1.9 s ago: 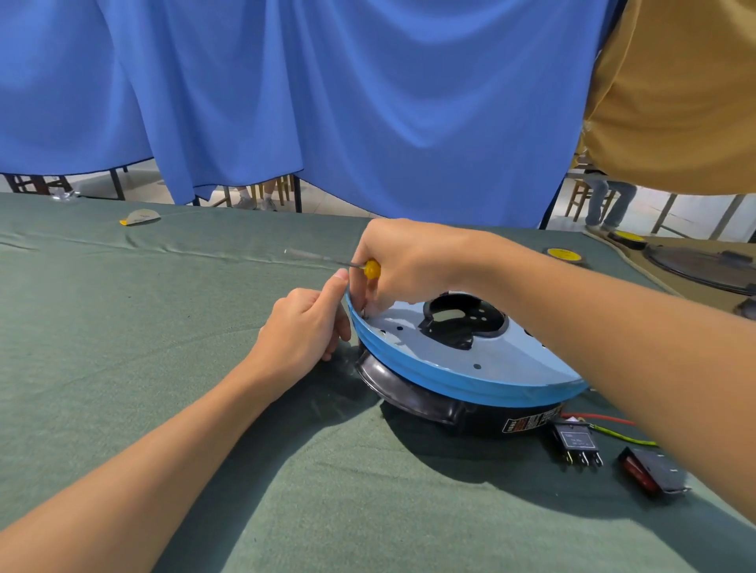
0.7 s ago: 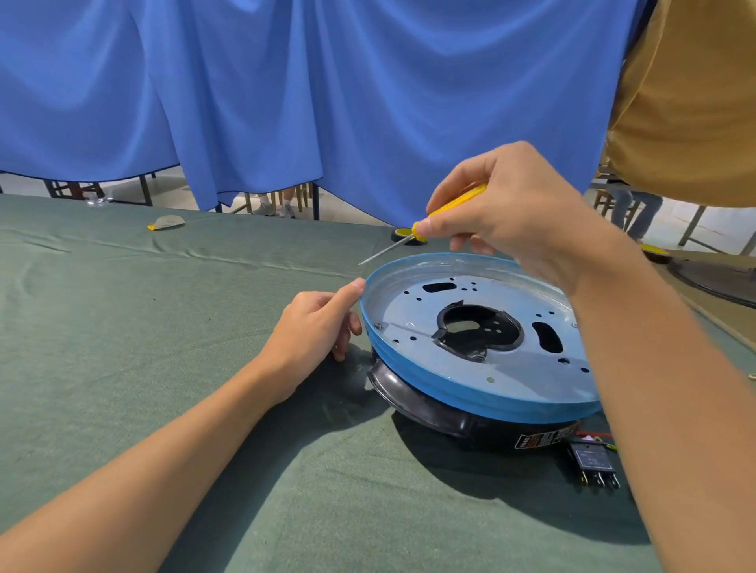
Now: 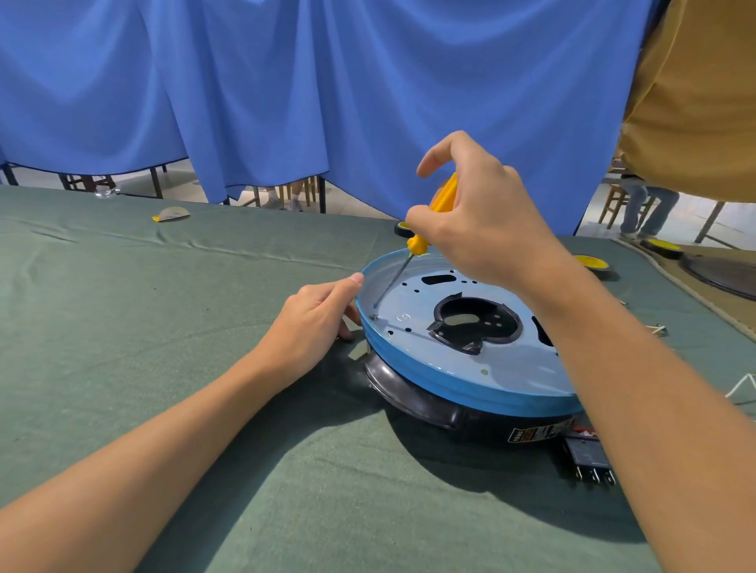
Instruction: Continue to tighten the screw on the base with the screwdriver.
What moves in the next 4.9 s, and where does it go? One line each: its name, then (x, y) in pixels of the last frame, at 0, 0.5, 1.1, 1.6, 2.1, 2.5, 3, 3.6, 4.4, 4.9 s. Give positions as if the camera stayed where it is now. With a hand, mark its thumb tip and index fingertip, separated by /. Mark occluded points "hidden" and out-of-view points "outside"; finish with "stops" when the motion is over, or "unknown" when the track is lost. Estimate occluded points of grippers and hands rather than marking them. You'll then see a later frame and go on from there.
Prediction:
yellow-handled screwdriver: (418, 243) (414, 252) (371, 244) (384, 238) (373, 239) (369, 237) (376, 242) (377, 243) (374, 240) (380, 238)
left hand: (355, 271)/(379, 304) (354, 273)/(375, 307) (358, 274)/(378, 250) (358, 273)/(379, 252) (357, 268)/(376, 251) (357, 272)/(379, 252) (356, 268)/(377, 249) (358, 269)/(381, 251) (366, 266)/(375, 249) (387, 279)/(391, 271)
right hand: (412, 204)/(421, 174) (405, 219)/(409, 191) (334, 216)/(366, 213) (356, 211)/(409, 208) (359, 202)/(370, 196) (361, 189)/(354, 188) (350, 196)/(361, 188) (360, 213)/(364, 206) (360, 196)/(350, 187) (364, 216)/(357, 207)

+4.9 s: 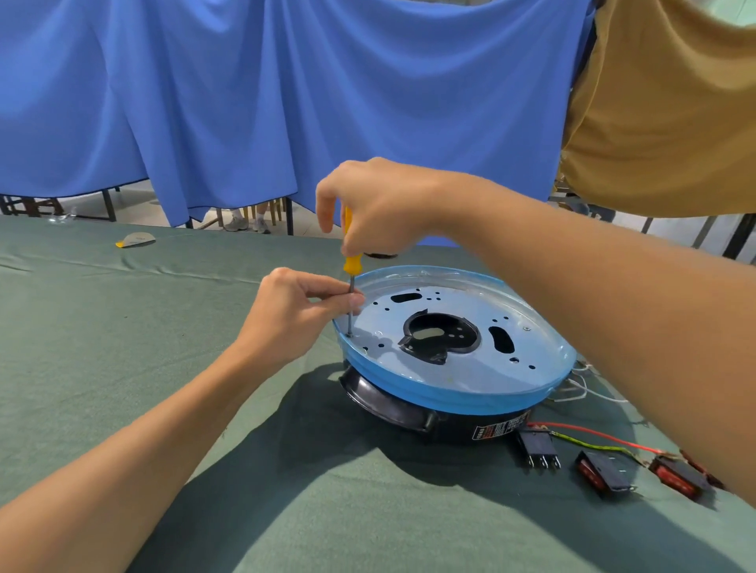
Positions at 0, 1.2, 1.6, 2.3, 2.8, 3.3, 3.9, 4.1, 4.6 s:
right hand: (339, 244)/(332, 236) (324, 231)/(345, 215) (338, 240)/(349, 222) (334, 239)/(345, 240) (336, 218)/(330, 216) (335, 222)/(330, 226) (339, 222)/(332, 226) (339, 226)/(337, 227) (344, 225)/(347, 221)

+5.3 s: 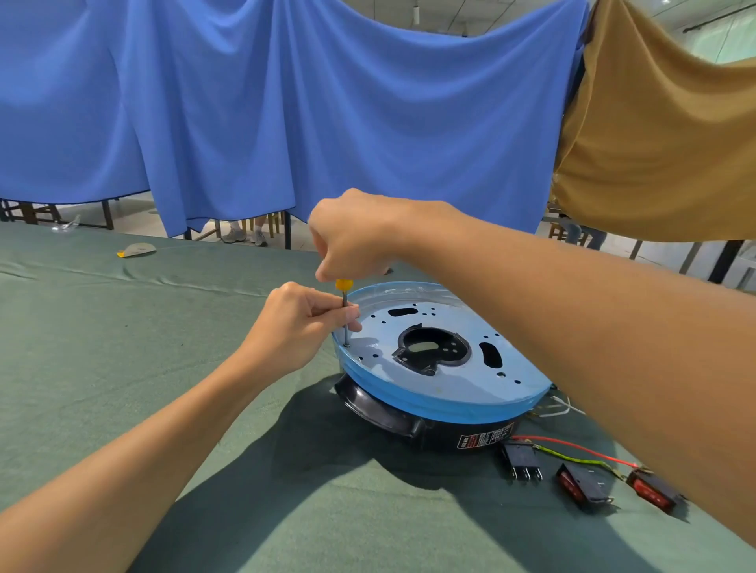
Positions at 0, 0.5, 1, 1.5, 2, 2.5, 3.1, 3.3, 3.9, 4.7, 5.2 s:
left hand: (356, 308)/(361, 321) (357, 310)/(364, 321) (357, 310)/(364, 318) (356, 310)/(363, 323) (354, 309)/(360, 321) (355, 309)/(361, 322) (351, 310)/(363, 316) (354, 316)/(356, 312) (354, 313)/(354, 307) (356, 308)/(355, 302) (356, 310)/(356, 309)
right hand: (329, 257)/(335, 251) (321, 257)/(338, 256) (336, 254)/(345, 253) (337, 257)/(346, 258) (344, 258)/(343, 257) (339, 251)/(334, 249) (321, 264)/(314, 250) (336, 244)/(339, 236) (337, 248)/(346, 241) (339, 240)/(350, 233) (343, 242)/(360, 237)

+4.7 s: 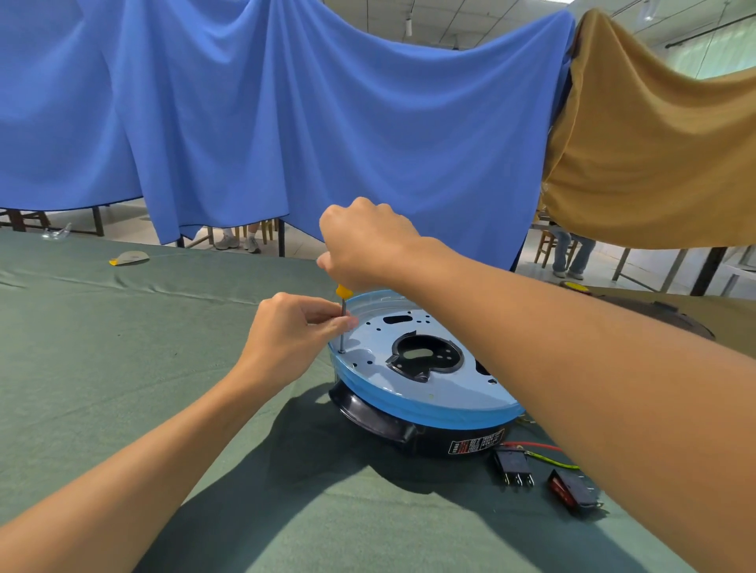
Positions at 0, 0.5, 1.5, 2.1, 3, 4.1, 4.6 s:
right hand: (334, 249)/(345, 243) (338, 252)/(354, 247) (344, 252)/(351, 248) (320, 261)/(338, 255) (340, 258)/(347, 258) (323, 272)/(347, 268) (333, 263)/(329, 257)

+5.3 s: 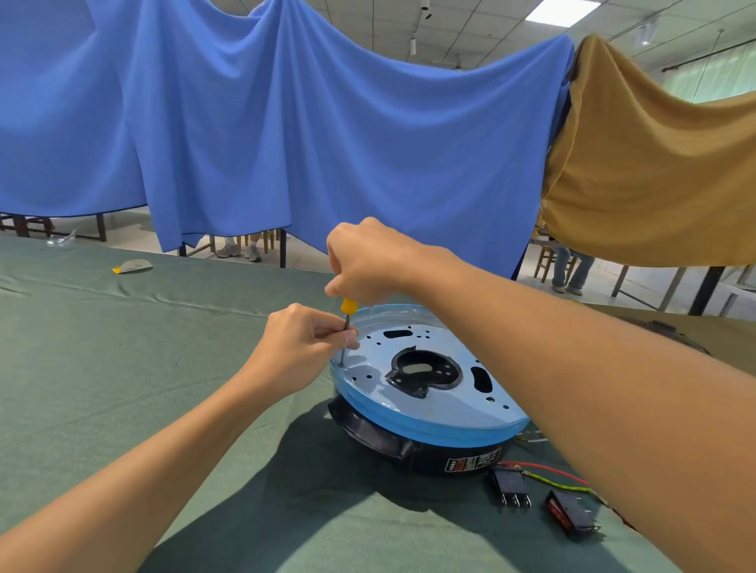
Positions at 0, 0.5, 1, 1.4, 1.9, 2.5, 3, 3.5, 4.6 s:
right hand: (343, 276)/(347, 275) (319, 286)/(338, 279) (340, 279)/(356, 277) (321, 288)/(336, 277) (328, 277)/(340, 272) (329, 278)/(344, 273) (328, 278)/(333, 246) (323, 291)/(341, 272) (340, 276)/(350, 273)

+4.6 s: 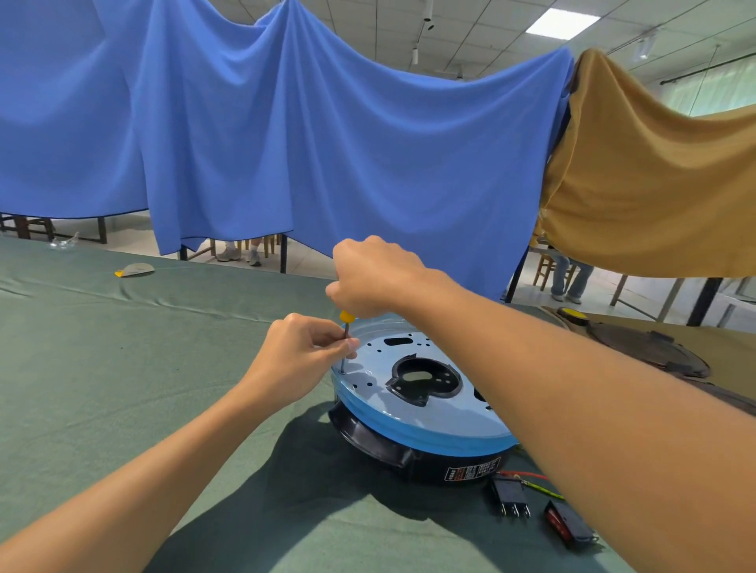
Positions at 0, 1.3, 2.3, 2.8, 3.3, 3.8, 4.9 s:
yellow-handled screwdriver: (347, 315) (358, 317) (357, 315) (347, 316) (485, 313) (508, 345) (541, 361)
round blue and black appliance base: (430, 398) (430, 398) (432, 397) (431, 397) (433, 397) (432, 394) (415, 318)
left hand: (355, 339)/(356, 347) (348, 329)/(355, 306) (339, 337)/(362, 325) (340, 337)/(365, 328) (343, 368)/(339, 360) (344, 359)/(348, 358) (345, 341)/(401, 292)
right hand: (343, 284)/(353, 281) (339, 293)/(348, 290) (346, 301)/(370, 294) (335, 298)/(351, 297) (491, 286)/(494, 305) (527, 327)/(518, 343) (547, 361)/(530, 362)

